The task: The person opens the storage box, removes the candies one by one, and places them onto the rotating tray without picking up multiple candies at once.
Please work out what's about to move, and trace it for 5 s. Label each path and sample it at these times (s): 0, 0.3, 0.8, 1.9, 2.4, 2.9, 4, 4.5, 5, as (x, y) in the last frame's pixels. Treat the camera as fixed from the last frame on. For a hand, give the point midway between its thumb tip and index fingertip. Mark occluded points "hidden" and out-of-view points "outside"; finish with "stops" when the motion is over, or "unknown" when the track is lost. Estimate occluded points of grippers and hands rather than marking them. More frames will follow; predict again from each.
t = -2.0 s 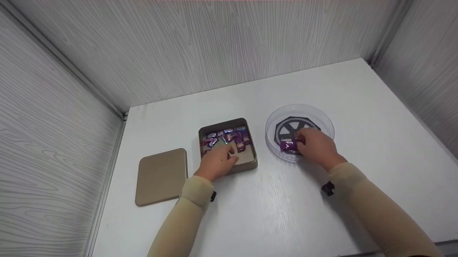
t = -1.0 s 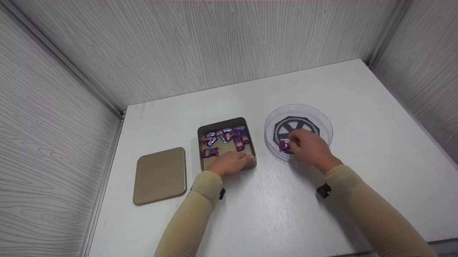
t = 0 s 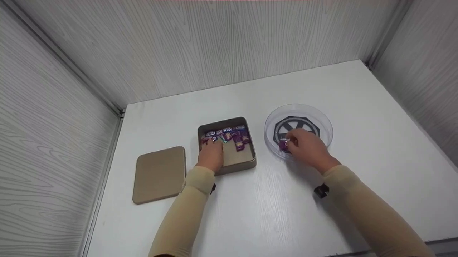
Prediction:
purple wrapped candy: hidden hidden hidden (252, 150) (261, 155) (263, 152) (303, 133) hidden hidden
left hand: (219, 145) (219, 150) (221, 148) (253, 145) (265, 147) (261, 146) (228, 144) (240, 142) (237, 141)
right hand: (285, 137) (282, 139) (280, 141) (255, 154) (261, 156) (262, 152) (300, 128) (296, 130) (294, 132)

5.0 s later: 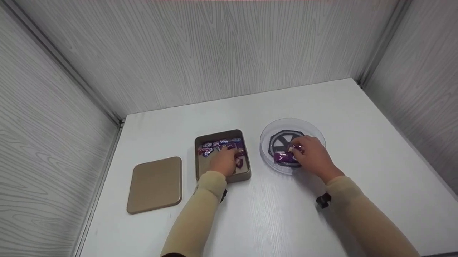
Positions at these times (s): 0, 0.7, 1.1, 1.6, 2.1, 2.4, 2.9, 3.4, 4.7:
purple wrapped candy: (239, 163) (233, 155) (242, 151) (253, 158) (265, 160) (266, 159) (288, 146) hidden hidden
left hand: (233, 152) (230, 153) (240, 152) (253, 157) (258, 160) (259, 159) (248, 155) (243, 155) (239, 153)
right hand: (288, 145) (277, 152) (258, 158) (254, 158) (257, 156) (260, 155) (285, 141) (280, 147) (287, 146)

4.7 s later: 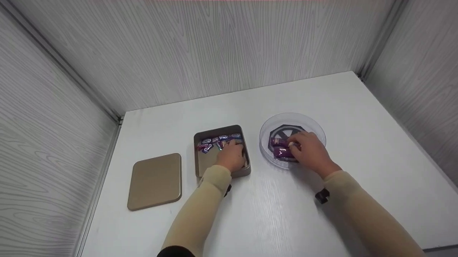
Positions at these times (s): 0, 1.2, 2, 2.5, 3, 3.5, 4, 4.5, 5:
purple wrapped candy: hidden (232, 146) (252, 152) (255, 155) (276, 143) stops
left hand: (238, 149) (233, 145) (255, 150) (259, 152) (249, 150) (236, 147) (217, 145) (226, 143) (228, 146)
right hand: (286, 141) (269, 149) (254, 155) (257, 154) (277, 140) (288, 137) (289, 136) (286, 138) (286, 139)

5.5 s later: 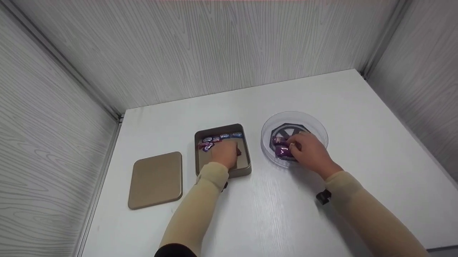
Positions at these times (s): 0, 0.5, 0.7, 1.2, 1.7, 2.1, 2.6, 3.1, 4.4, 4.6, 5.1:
purple wrapped candy: (238, 151) (237, 152) (237, 146) (242, 144) (254, 150) (267, 150) (289, 145) hidden hidden hidden hidden
blue wrapped candy: (218, 146) (218, 146) (218, 146) (218, 146) (218, 146) (218, 146) (218, 146) hidden (226, 157) (227, 156) (236, 153)
left hand: (234, 149) (231, 151) (236, 144) (245, 139) (254, 144) (256, 148) (248, 148) (232, 146) (221, 154) (222, 154) (232, 147)
right hand: (287, 141) (282, 144) (275, 147) (247, 151) (254, 151) (265, 147) (285, 141) (287, 141) (286, 145) (284, 146) (268, 152)

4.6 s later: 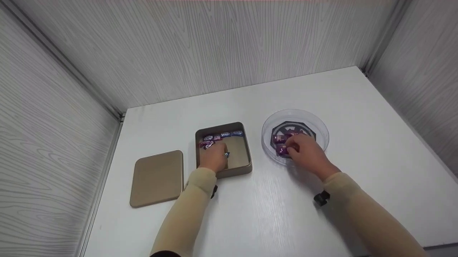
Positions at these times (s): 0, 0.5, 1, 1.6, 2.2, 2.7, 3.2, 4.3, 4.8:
blue wrapped candy: (227, 154) (237, 151) (253, 155) (260, 155) (282, 148) (292, 144) (295, 142) hidden hidden
left hand: (222, 152) (232, 146) (248, 147) (259, 149) (245, 147) (223, 143) (210, 141) (215, 151) (214, 150)
right hand: (284, 144) (268, 150) (252, 156) (256, 156) (281, 143) (292, 140) (289, 139) (281, 147) (276, 150)

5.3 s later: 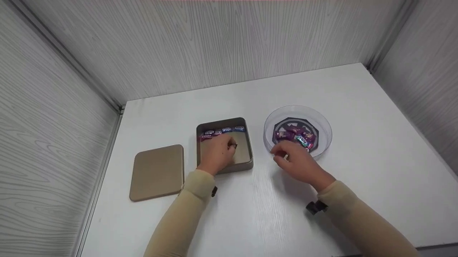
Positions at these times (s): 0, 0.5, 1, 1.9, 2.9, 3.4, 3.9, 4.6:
purple wrapped candy with white label: (234, 146) (258, 159) (266, 158) (292, 138) (297, 136) hidden hidden (293, 135)
magenta wrapped candy: (205, 137) (205, 137) (205, 137) (205, 137) hidden hidden hidden (233, 150)
left hand: (231, 143) (251, 148) (261, 148) (238, 142) (215, 141) (220, 143) (219, 153) (237, 147)
right hand: (270, 152) (254, 156) (262, 155) (290, 134) (298, 134) (287, 139) (275, 145) (254, 153)

